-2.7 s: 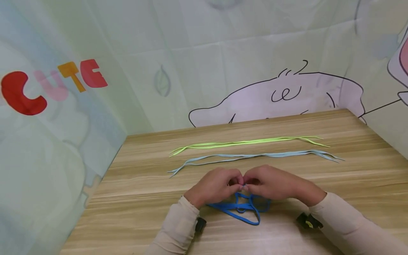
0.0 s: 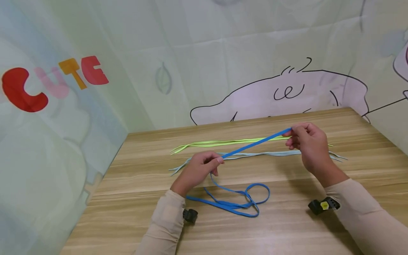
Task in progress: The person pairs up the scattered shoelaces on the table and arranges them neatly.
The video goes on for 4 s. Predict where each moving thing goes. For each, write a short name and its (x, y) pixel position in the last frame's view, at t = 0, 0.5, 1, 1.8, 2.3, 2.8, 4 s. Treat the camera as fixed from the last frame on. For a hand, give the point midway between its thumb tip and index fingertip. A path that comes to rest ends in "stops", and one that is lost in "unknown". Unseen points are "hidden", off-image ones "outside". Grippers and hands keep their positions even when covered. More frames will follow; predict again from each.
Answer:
blue shoelace: (226, 155) (227, 153) (228, 152) (227, 151) (234, 155) (240, 158) (253, 168)
left hand: (215, 161) (213, 158) (205, 157) (194, 156) (187, 163) (178, 164) (168, 172)
right hand: (282, 127) (279, 129) (281, 127) (285, 128) (292, 133) (301, 140) unknown

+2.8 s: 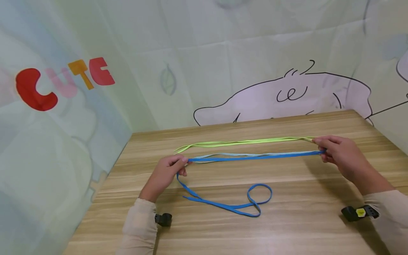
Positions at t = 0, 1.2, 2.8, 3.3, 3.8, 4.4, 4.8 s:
blue shoelace: (242, 159) (256, 169) (256, 177) stops
left hand: (181, 163) (172, 171) (170, 172) (170, 169) (177, 172) (188, 176) (195, 179)

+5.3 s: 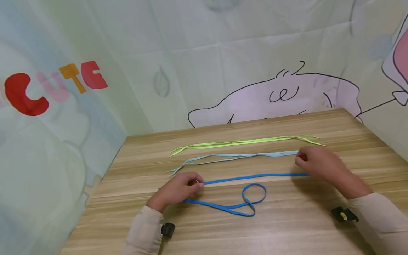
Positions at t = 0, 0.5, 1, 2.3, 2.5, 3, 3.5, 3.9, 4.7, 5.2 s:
blue shoelace: (246, 203) (246, 203) (246, 203) (246, 203) (245, 199) (246, 198) (248, 200) (250, 201) (243, 177) (239, 171)
left hand: (196, 185) (200, 189) (209, 194) (215, 199) (215, 199) (220, 200) (223, 205) (226, 201) (232, 183) (224, 176)
right hand: (289, 161) (274, 165) (252, 171) (243, 188) (243, 188) (244, 186) (245, 193) (246, 192) (239, 177) (238, 169)

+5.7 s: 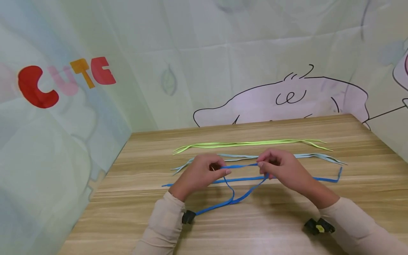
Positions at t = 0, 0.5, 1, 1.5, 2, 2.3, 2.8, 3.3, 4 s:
blue shoelace: (243, 166) (247, 157) (246, 150) (247, 148) (248, 149) (248, 150) (247, 153) (249, 158) (251, 171)
left hand: (221, 172) (213, 166) (204, 159) (197, 157) (192, 159) (189, 161) (186, 164) (183, 169) (183, 178)
right hand: (249, 163) (263, 150) (271, 142) (279, 138) (285, 137) (288, 137) (288, 140) (286, 147) (295, 159)

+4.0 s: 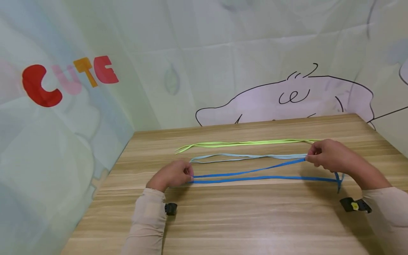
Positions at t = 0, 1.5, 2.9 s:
right hand: (298, 159) (304, 170) (309, 172)

